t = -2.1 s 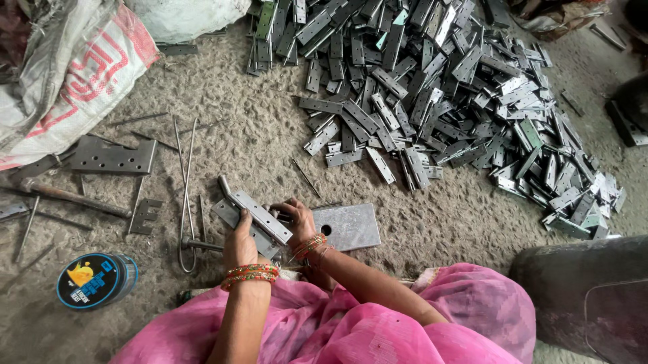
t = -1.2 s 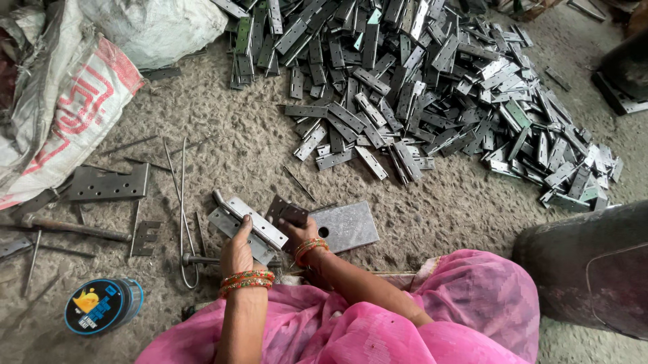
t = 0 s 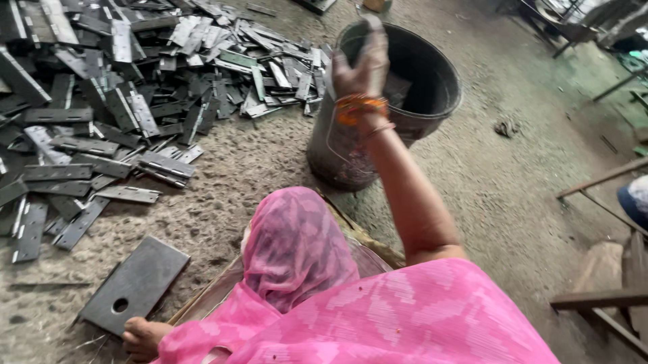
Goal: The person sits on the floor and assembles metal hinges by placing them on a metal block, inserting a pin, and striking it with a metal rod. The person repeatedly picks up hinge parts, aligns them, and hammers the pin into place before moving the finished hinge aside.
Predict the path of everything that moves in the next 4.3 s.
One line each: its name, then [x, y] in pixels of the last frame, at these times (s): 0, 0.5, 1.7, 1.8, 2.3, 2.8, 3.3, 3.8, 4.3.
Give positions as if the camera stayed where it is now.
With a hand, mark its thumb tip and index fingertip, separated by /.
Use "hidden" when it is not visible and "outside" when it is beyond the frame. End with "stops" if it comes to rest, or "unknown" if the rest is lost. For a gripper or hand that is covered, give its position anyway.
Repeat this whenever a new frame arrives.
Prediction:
shiny steel hinge: outside [36, 356] [203, 180] [259, 122] hidden hidden hidden hidden hidden
left hand: [133, 318]/[139, 321] [111, 328]/[113, 328] outside/[63, 359] outside/[66, 357] outside/[69, 363] [61, 353]/[98, 338] [114, 334]/[114, 337] [102, 319]/[97, 315] [103, 283]/[102, 284]
right hand: [335, 49]/[372, 20] [125, 337]/[127, 301] [218, 191]/[210, 192] [271, 134]/[264, 134] [254, 118]/[246, 112] [217, 172]/[209, 169] [187, 199]/[179, 199] [159, 210]/[155, 210] [157, 216]/[155, 216]

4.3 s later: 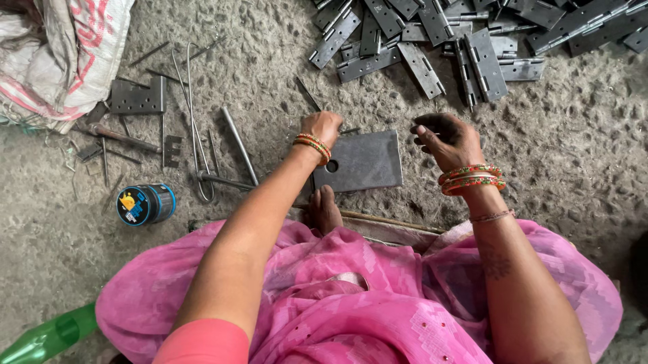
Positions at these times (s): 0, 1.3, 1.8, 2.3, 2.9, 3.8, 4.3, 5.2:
thin metal pin: [214, 153] [214, 153] [214, 153] [214, 153] [235, 122] hidden hidden hidden
thin metal pin: [163, 141] [163, 141] [163, 141] [163, 141] [163, 141] [163, 141] [169, 118] [147, 56]
right hand: [420, 128]/[418, 122] [423, 133]/[419, 127] [424, 132]/[421, 125] [429, 131]/[425, 124] [430, 131]/[426, 124] [358, 134]/[394, 112] [373, 126]/[407, 113] [383, 122]/[415, 108]

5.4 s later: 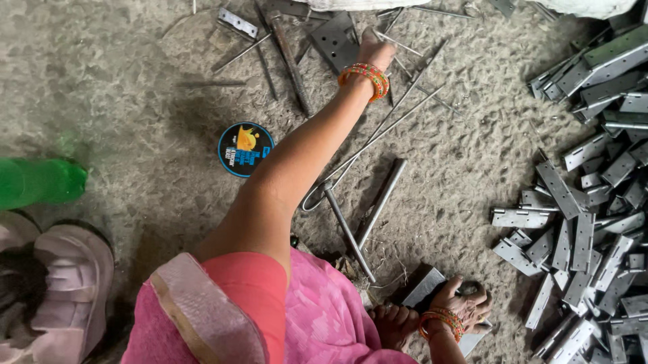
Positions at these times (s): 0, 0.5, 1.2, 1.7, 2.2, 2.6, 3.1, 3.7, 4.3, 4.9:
rusty bolt: [291, 66] [291, 66] [291, 66] [291, 66] [291, 66] [292, 69] [305, 114] stops
thin metal pin: [243, 53] [255, 42] hidden hidden hidden hidden hidden hidden hidden hidden
thin metal pin: [266, 73] [266, 73] [266, 73] hidden hidden hidden [279, 40] hidden hidden hidden
left hand: [405, 25]/[392, 21] [241, 45]/[236, 37] [268, 70]/[250, 65] [315, 43]/[307, 42] [318, 34]/[307, 31] [297, 64]/[264, 42] [286, 39]/[287, 39] [258, 37]/[246, 33] [260, 25]/[248, 26] [257, 18]/[251, 21]

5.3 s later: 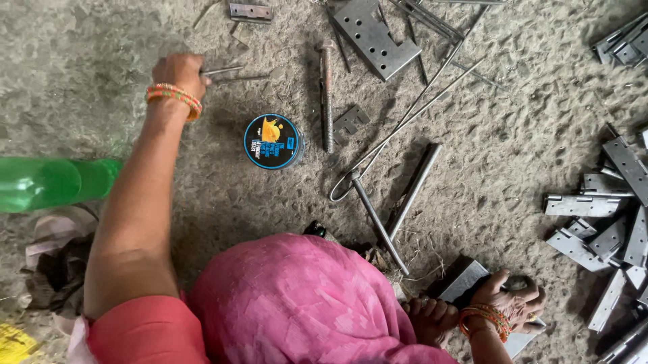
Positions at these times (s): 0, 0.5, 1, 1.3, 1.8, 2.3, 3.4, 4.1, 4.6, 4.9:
rusty bolt: [327, 97] [327, 97] [327, 97] [327, 97] [326, 107] [308, 81] [299, 68] stops
E-shaped metal plate: [350, 121] [350, 121] [350, 121] [350, 121] [350, 121] [350, 121] [344, 126] [346, 146] outside hidden
thin metal pin: [241, 79] [248, 76] [295, 45] hidden hidden hidden hidden hidden hidden hidden
left hand: [208, 79]/[201, 72] [215, 85]/[216, 68] [250, 62]/[248, 51] [351, 14]/[351, 15] [329, 82]/[307, 72] [307, 65]/[297, 52] [338, 120]/[337, 100] [348, 116]/[343, 99] outside [412, 148]/[416, 149]
right hand: [503, 271]/[531, 283] [495, 272]/[523, 281] [489, 274]/[516, 283] [492, 271]/[521, 280] [488, 268]/[520, 280] [490, 267]/[523, 280] [488, 263]/[517, 272] [493, 249]/[524, 265] [499, 244]/[528, 263] unknown

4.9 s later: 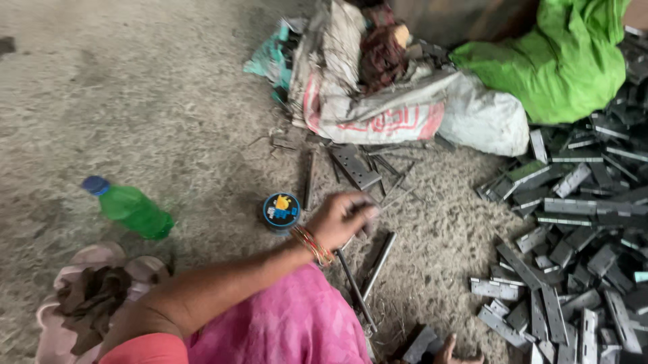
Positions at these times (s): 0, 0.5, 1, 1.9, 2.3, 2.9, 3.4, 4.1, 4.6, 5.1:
steel hinge with holes: [503, 329] [503, 329] [503, 329] [502, 338] [470, 325] [465, 291] [456, 342] [452, 358] outside outside
left hand: [374, 214]/[376, 217] [399, 349]/[398, 346] [378, 338]/[377, 336] [457, 318]/[473, 305] [433, 313]/[435, 291] [428, 295]/[424, 284] [414, 334]/[411, 321] [411, 346]/[412, 330] [412, 362]/[413, 345] outside

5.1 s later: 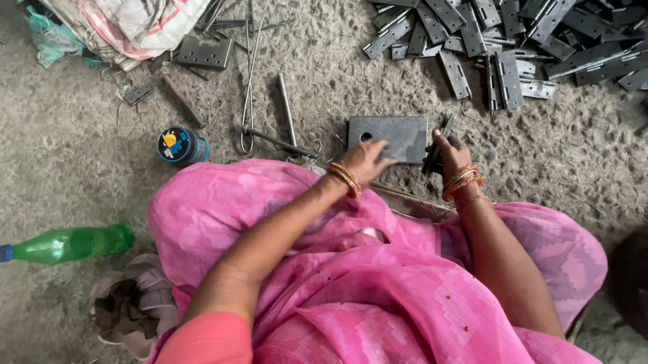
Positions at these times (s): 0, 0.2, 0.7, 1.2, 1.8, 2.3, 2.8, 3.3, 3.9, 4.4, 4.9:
steel hinge with holes: [438, 145] [449, 145] [446, 143] [433, 141] [426, 135] [413, 136] [413, 130] [392, 143] [397, 145] [407, 145] [406, 147]
long steel bolt: [279, 143] [279, 143] [279, 147] [270, 139] [426, 86] [407, 115] [406, 84] [392, 135] [402, 142] [387, 105] [395, 129]
left hand: [394, 158]/[384, 143] [322, 119]/[318, 116] [283, 132]/[277, 144] [273, 128]/[274, 135] [392, 113]/[396, 94] [378, 131]/[387, 118] [380, 111]/[380, 98] [384, 149]/[373, 157] [396, 156]/[383, 164] [368, 135]/[363, 135] [367, 154]/[362, 150]
right hand: [434, 130]/[431, 137] [438, 132]/[450, 136] [428, 139]/[450, 135] [420, 142]/[443, 128] [421, 142]/[432, 132] [410, 144]/[421, 133] [411, 140]/[422, 128] [401, 149]/[403, 143] [404, 154]/[424, 142] [409, 153]/[426, 150] [408, 154]/[425, 153]

